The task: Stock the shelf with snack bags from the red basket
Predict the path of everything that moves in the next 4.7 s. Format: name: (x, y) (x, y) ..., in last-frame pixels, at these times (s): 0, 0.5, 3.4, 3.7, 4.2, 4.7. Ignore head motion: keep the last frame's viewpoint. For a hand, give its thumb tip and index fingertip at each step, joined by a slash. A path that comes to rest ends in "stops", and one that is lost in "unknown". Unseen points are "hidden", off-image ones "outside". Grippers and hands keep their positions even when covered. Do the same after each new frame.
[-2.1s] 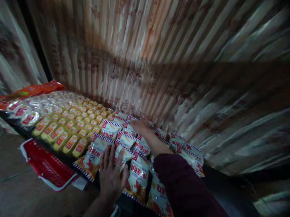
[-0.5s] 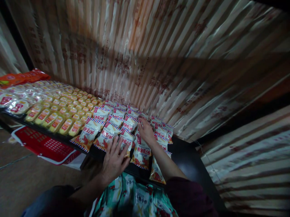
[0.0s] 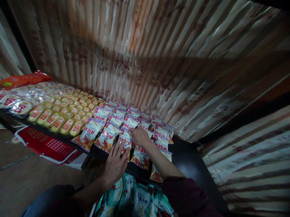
left hand: (127, 159)/(130, 148) (126, 157)/(130, 147) (129, 155)/(131, 143) stops
right hand: (129, 132)/(130, 134) (129, 130)/(127, 132) (141, 110)/(139, 113) (142, 107)/(140, 109) (142, 105)/(139, 108) (139, 107)/(136, 109)

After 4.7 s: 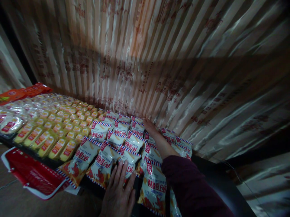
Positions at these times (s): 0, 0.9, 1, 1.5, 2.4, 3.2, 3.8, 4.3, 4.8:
left hand: (135, 188)/(136, 172) (134, 190)/(135, 172) (134, 190)/(135, 172) (134, 190)/(135, 172) (133, 190)/(135, 173) (133, 190)/(135, 173) (134, 189)/(136, 174) (149, 207)/(149, 183) (148, 204)/(154, 187)
right hand: (144, 119)/(141, 120) (145, 128)/(143, 127) (144, 129)/(142, 129) (139, 131)/(140, 128) (134, 132)/(139, 127) (134, 133)/(137, 126) (148, 132)/(147, 127) (183, 190)/(179, 170) (160, 205)/(163, 184)

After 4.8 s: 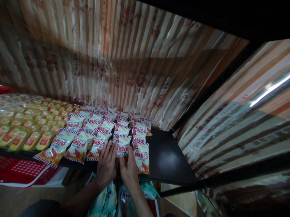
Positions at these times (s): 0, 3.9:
left hand: (116, 157)/(118, 144) (119, 148)/(118, 137)
right hand: (123, 154)/(128, 145) (126, 116)/(128, 115)

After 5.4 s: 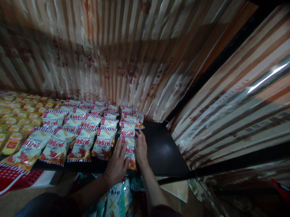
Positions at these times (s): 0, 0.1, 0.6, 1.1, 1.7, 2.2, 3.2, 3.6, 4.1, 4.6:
right hand: (141, 135)/(139, 130) (141, 134)/(138, 130) (143, 128)/(137, 125) (137, 126)/(133, 125) (138, 120)/(133, 118) (137, 113)/(131, 114) (133, 109)/(128, 111) (133, 110)/(127, 111) unknown

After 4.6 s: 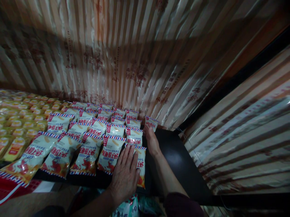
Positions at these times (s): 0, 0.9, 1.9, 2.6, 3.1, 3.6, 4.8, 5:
white and orange shrimp snack bag: (137, 166) (135, 164) (130, 165) stops
left hand: (140, 169)/(139, 153) (136, 174)/(139, 161) outside outside outside outside outside outside
right hand: (151, 127)/(148, 122) (146, 155)/(148, 145) (163, 214)/(159, 193) outside outside outside outside outside

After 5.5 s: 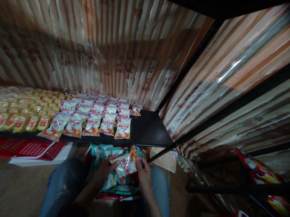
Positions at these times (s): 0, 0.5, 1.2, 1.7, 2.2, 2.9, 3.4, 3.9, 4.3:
white and orange shrimp snack bag: (126, 163) (126, 160) (113, 173) (120, 178) (122, 177) (124, 176) (124, 170) (122, 159) (118, 153)
left hand: (120, 160)/(119, 156) (117, 156)/(117, 155) (113, 163)/(112, 163) (120, 164)/(119, 163) (122, 164)/(123, 165) (120, 159)/(124, 167) (120, 150)/(123, 159) unknown
right hand: (137, 157)/(135, 157) (136, 163)/(133, 164) (124, 172)/(125, 166) (123, 169)/(123, 164) (128, 168)/(126, 166) (132, 166)/(128, 167) (133, 160)/(129, 162) (131, 150)/(128, 153) (127, 145)/(125, 148)

